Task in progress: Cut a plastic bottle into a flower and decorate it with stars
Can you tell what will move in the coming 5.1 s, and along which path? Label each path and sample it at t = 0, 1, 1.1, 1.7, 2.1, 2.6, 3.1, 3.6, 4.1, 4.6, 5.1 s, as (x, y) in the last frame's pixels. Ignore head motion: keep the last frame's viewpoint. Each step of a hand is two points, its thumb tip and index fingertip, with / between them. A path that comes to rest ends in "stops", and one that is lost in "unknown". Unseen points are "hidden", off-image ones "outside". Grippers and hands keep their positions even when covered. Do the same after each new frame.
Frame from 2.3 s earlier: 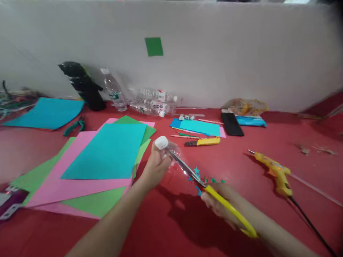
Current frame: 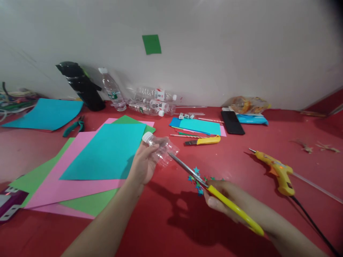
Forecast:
right hand: (204, 204)/(217, 205) (203, 206)/(211, 210) (204, 207)/(210, 211) (201, 209)/(210, 211) (201, 207)/(209, 210) (201, 206)/(210, 210) (200, 198)/(213, 209) (200, 200)/(213, 209) (198, 200)/(212, 210) (198, 198)/(207, 210) (198, 200)/(213, 208)

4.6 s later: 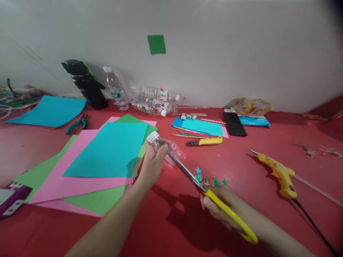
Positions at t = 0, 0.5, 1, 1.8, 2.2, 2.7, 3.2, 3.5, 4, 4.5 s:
clear cut bottle top with white cap: (166, 149) (165, 149) (170, 151) (172, 152) (172, 152) (172, 153) (174, 154) (173, 154) (173, 152) (166, 148)
yellow-handled scissors: (207, 192) (208, 192) (208, 190) (208, 189) (208, 189) (209, 188) (209, 189) (209, 189) (208, 187) (210, 182)
left hand: (166, 144)/(162, 140) (165, 143)/(161, 140) (175, 148)/(165, 143) (174, 153)/(168, 146) (173, 153)/(167, 145) (174, 156)/(170, 146) (174, 156)/(170, 147) (174, 156)/(170, 147) (175, 153)/(169, 143) (165, 150)/(163, 139)
right hand: (201, 197)/(210, 210) (201, 200)/(216, 208) (203, 193)/(214, 207) (199, 193)/(214, 205) (200, 195)/(213, 207) (201, 193)/(214, 206) (201, 194)/(216, 206) (203, 193)/(215, 205) (201, 193)/(209, 206) (202, 187)/(209, 198)

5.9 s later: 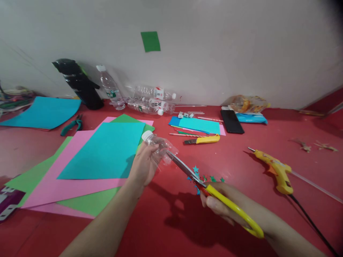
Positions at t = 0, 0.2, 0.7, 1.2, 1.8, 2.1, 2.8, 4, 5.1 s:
clear cut bottle top with white cap: (160, 147) (160, 147) (160, 147) (160, 147) (162, 148) (162, 148) (164, 149) (167, 151) (169, 152)
left hand: (158, 145)/(157, 139) (159, 146)/(157, 140) (159, 145)/(157, 140) (159, 144)/(156, 138) (160, 145)/(158, 139) (161, 145)/(157, 139) (163, 147)/(159, 138) (166, 150)/(164, 144) (169, 153)/(167, 148)
right hand: (206, 203)/(215, 209) (205, 206)/(215, 210) (205, 206)/(214, 210) (202, 197)/(214, 208) (202, 200)/(213, 208) (198, 197)/(214, 208) (199, 195)/(210, 207) (197, 195)/(209, 204) (199, 194)/(211, 204)

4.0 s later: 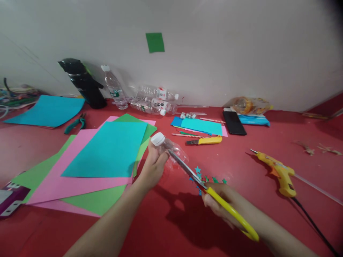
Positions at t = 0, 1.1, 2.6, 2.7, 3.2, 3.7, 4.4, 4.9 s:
clear cut bottle top with white cap: (169, 151) (171, 152) (172, 150) (163, 146) (164, 148) (157, 144) (159, 145) (159, 146)
left hand: (169, 150)/(166, 144) (172, 153)/(170, 148) (170, 147)/(166, 138) (163, 144)/(161, 136) (163, 148)/(161, 137) (155, 144)/(154, 138) (161, 140)/(158, 139) (162, 141)/(159, 140)
right hand: (199, 195)/(211, 205) (202, 195)/(213, 205) (203, 199)/(212, 206) (206, 198)/(213, 206) (203, 197)/(214, 201) (207, 208)/(214, 209) (206, 210)/(213, 211) (203, 208)/(212, 210)

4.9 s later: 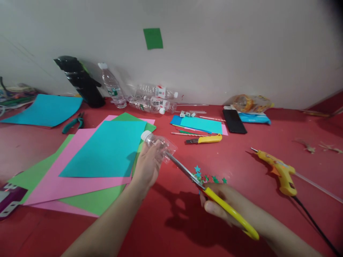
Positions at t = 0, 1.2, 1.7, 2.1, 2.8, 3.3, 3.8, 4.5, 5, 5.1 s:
clear cut bottle top with white cap: (158, 146) (157, 145) (162, 147) (161, 146) (164, 148) (168, 150) (167, 149) (170, 150) stops
left hand: (161, 140)/(158, 139) (160, 140)/(156, 139) (163, 142)/(159, 140) (162, 142)/(159, 139) (164, 143)/(160, 140) (170, 146)/(166, 143) (169, 146)/(165, 143) (172, 150)/(168, 144) stops
right hand: (203, 208)/(212, 210) (197, 195)/(215, 205) (200, 196)/(213, 207) (197, 195)/(214, 204) (197, 198)/(212, 206) (199, 195)/(213, 207) (201, 195)/(213, 204) (197, 195)/(213, 206) (198, 192)/(214, 203) (199, 191)/(214, 204)

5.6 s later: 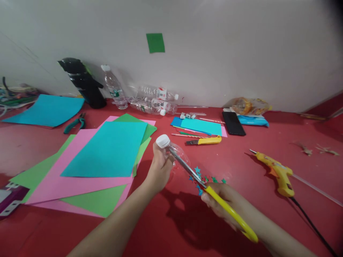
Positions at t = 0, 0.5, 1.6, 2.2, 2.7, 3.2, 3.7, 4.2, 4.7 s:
clear cut bottle top with white cap: (171, 152) (172, 152) (177, 148) (182, 152) (183, 156) (189, 152) (186, 152) (194, 151) (198, 150)
yellow-handled scissors: (207, 188) (206, 186) (218, 151) (211, 155) (199, 170) (200, 170) (208, 165) (231, 148) (238, 146)
left hand: (176, 152)/(170, 147) (175, 153)/(171, 146) (172, 144)/(177, 143) (180, 147)/(183, 145) (188, 153)/(184, 148) (196, 151)/(191, 141) (192, 143)/(186, 136) (197, 154)/(184, 139) (194, 162)/(193, 160)
right hand: (197, 195)/(214, 203) (198, 192)/(211, 204) (209, 156)/(219, 163) (205, 160)/(215, 163) (201, 179)/(209, 176) (204, 171)/(211, 175) (205, 168)/(210, 168) (214, 154)/(217, 156) (219, 151)/(220, 154)

